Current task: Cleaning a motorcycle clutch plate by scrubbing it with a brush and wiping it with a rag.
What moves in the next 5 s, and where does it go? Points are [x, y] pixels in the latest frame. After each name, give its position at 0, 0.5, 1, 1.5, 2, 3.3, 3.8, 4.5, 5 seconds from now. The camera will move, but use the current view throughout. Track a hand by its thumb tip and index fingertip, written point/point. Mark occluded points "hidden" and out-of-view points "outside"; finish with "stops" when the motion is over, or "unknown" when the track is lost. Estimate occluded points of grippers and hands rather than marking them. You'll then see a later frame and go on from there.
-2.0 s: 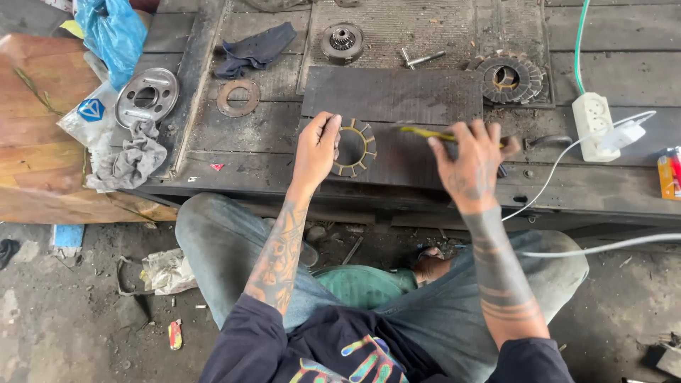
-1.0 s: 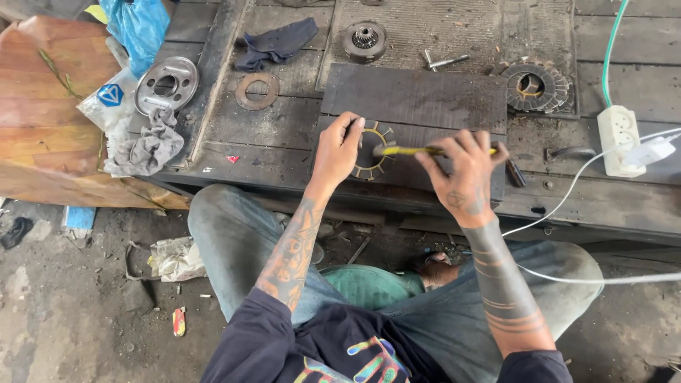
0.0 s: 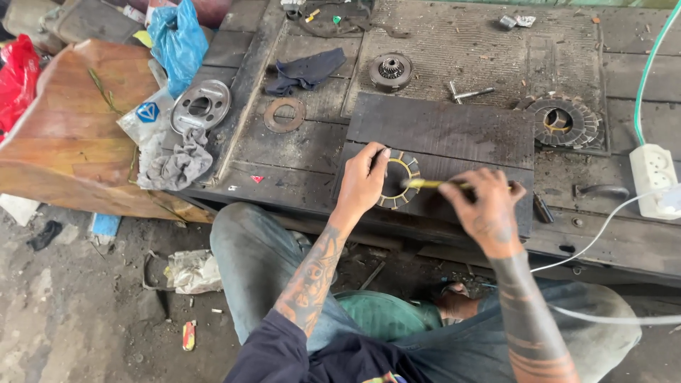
toothed clutch friction plate: [394, 179] [391, 170] [407, 161] [393, 165] [394, 167] [394, 173] stops
yellow-handled wire brush: [455, 186] [464, 184] [494, 171] [479, 175] [464, 183] [460, 184] [482, 174] [466, 176] [487, 173]
left hand: [384, 153]/[391, 162] [377, 148]/[385, 148] [383, 157]/[385, 136] [369, 156]/[384, 140] [373, 156]/[386, 135] [384, 155]/[389, 141] stops
right hand: [443, 189]/[453, 186] [451, 189]/[461, 183] [477, 176]/[491, 173] [463, 177]/[475, 174] [449, 185]/[457, 185] [443, 186]/[454, 180] [467, 180]/[478, 175] [451, 184]/[459, 177] [474, 177]/[484, 173]

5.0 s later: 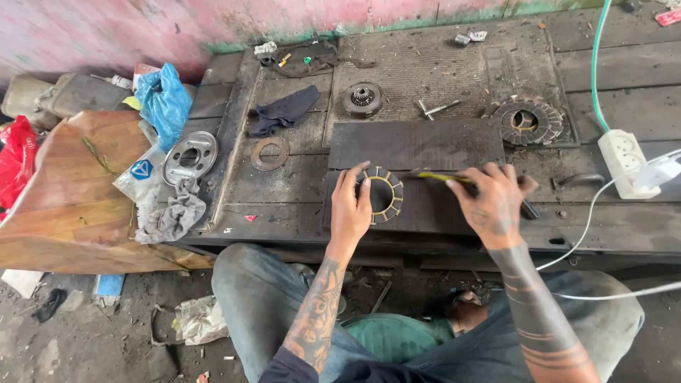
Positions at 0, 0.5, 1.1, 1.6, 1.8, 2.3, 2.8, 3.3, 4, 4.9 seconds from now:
toothed clutch friction plate: [378, 196] [381, 194] [382, 201] [381, 201] [381, 201] [381, 202] [381, 202] [391, 201] [387, 202] [379, 204]
yellow-handled wire brush: [464, 181] [442, 192] [458, 173] [443, 183] [444, 183] [440, 185] [441, 185] [462, 171] [432, 200] [402, 210]
left hand: [365, 179]/[368, 163] [368, 179]/[364, 157] [373, 179]/[363, 147] [373, 179]/[366, 148] [372, 180]/[367, 149] [373, 180]/[368, 148] [374, 181]/[369, 147] [376, 199]/[389, 161] [388, 229]/[391, 218] [382, 228]/[386, 220]
right hand: [453, 186]/[461, 181] [429, 198]/[436, 194] [444, 179]/[451, 172] [429, 186]/[436, 183] [429, 182]/[436, 181] [425, 184]/[434, 184] [429, 186]/[435, 182] [447, 170]/[459, 173] [436, 211]/[433, 188] [403, 219]/[395, 192]

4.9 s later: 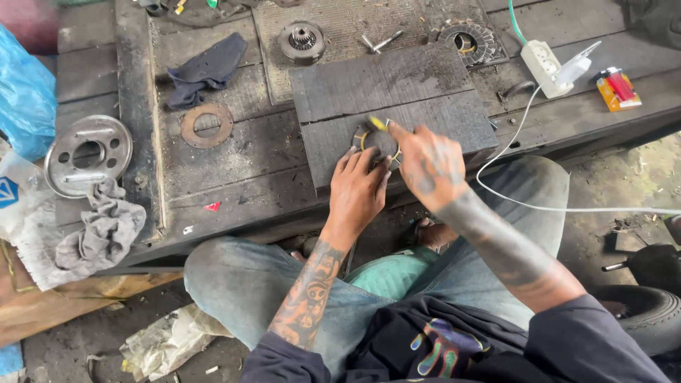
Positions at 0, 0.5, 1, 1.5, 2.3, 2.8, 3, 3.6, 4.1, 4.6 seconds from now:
toothed clutch friction plate: [379, 146] [377, 148] [365, 155] [365, 155] [360, 158] [362, 150] [361, 148] [361, 150] [356, 154] [354, 154]
yellow-handled wire brush: [404, 146] [408, 120] [427, 111] [407, 129] [399, 113] [396, 106] [402, 104] [402, 119] [436, 95] [410, 109]
left hand: [388, 170]/[390, 161] [381, 173]/[385, 163] [377, 180]/[388, 170] [378, 179]/[387, 171] [380, 179]/[383, 168] [362, 181]/[378, 167] [360, 180]/[377, 165] [362, 180]/[378, 166] [336, 173]/[354, 157] [369, 176]/[372, 166]
right hand: [410, 154]/[392, 129] [408, 125]/[394, 109] [404, 118]/[430, 115] [387, 137]/[408, 131] [385, 125]/[406, 114] [383, 119]/[399, 106] [386, 117]/[407, 109] [386, 133]/[399, 127] [416, 101]/[439, 102] [393, 119]/[415, 115]

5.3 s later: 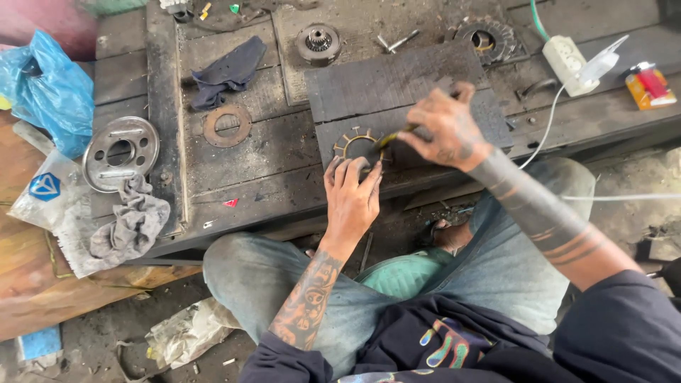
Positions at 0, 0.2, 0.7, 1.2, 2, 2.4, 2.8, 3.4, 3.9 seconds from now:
yellow-handled wire brush: [413, 128] [413, 122] [409, 128] [403, 121] [390, 114] [410, 77] [416, 84] [382, 142] [381, 141]
right hand: [400, 135]/[413, 130] [402, 130]/[415, 124] [389, 139]/[407, 134] [386, 132]/[408, 128] [377, 129]/[391, 120] [390, 87]/[403, 77] [410, 76]/[413, 78] [382, 151]/[370, 133] [378, 159]/[371, 142]

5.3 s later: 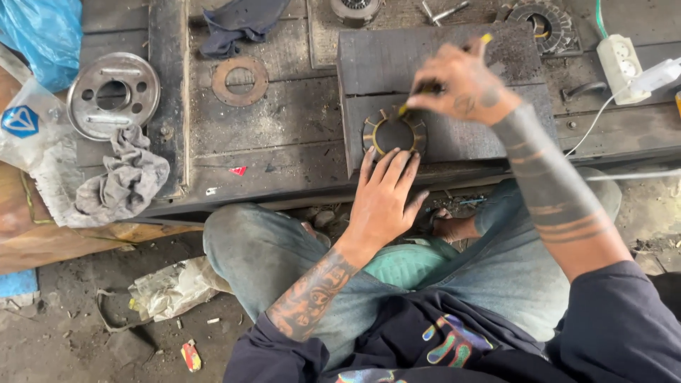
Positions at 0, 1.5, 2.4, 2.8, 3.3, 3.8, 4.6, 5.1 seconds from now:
yellow-handled wire brush: [438, 82] [444, 100] [443, 90] [445, 88] [436, 96] [448, 92] [451, 84] [492, 63]
left hand: [427, 191]/[417, 156] [415, 176]/[414, 164] [407, 179]/[405, 171] [404, 178]/[402, 173] [408, 175]/[403, 166] [398, 178]/[395, 163] [401, 178]/[393, 172] [401, 180]/[392, 171]
right hand: [407, 107]/[420, 100] [418, 124]/[427, 114] [416, 112]/[425, 106] [420, 112]/[428, 107] [414, 120]/[424, 113] [420, 112]/[429, 106] [420, 110]/[427, 104] [450, 77]/[467, 70]

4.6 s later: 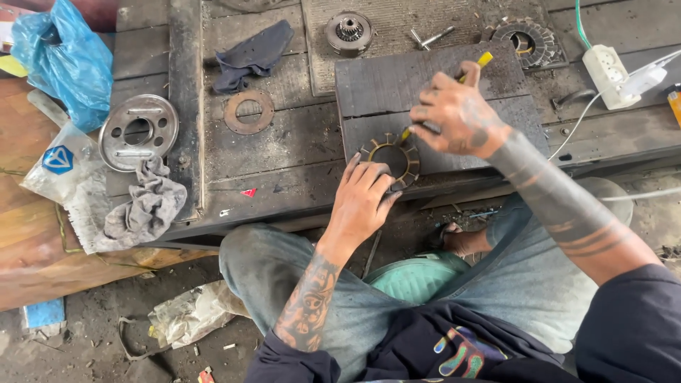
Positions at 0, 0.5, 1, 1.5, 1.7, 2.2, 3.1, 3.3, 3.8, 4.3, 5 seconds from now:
toothed clutch friction plate: [388, 162] [389, 164] [390, 165] [390, 161] [390, 160] [391, 157] [419, 119] [435, 125] [525, 114] [547, 54] [577, 62]
yellow-handled wire brush: [439, 103] [476, 83] [423, 117] [436, 104] [446, 85] [483, 138] [544, 183] [526, 188] [555, 144] [568, 63] [485, 99]
left hand: [398, 192]/[390, 186] [398, 194]/[389, 186] [397, 198]/[389, 186] [390, 190]/[387, 185] [390, 190]/[387, 186] [394, 189]/[391, 178] [387, 128]/[385, 121] [404, 134]/[393, 130] [425, 141]/[417, 129] [270, 141]/[265, 127] [284, 132]/[264, 124]
right hand: [413, 128]/[419, 122] [439, 97]/[454, 90] [396, 143]/[403, 131] [403, 125]/[415, 118] [410, 104]/[425, 99] [450, 146]/[460, 127] [521, 189]/[520, 185] [510, 192]/[510, 189] [539, 121]/[534, 135] [555, 43]/[555, 38] [472, 96]/[501, 54]

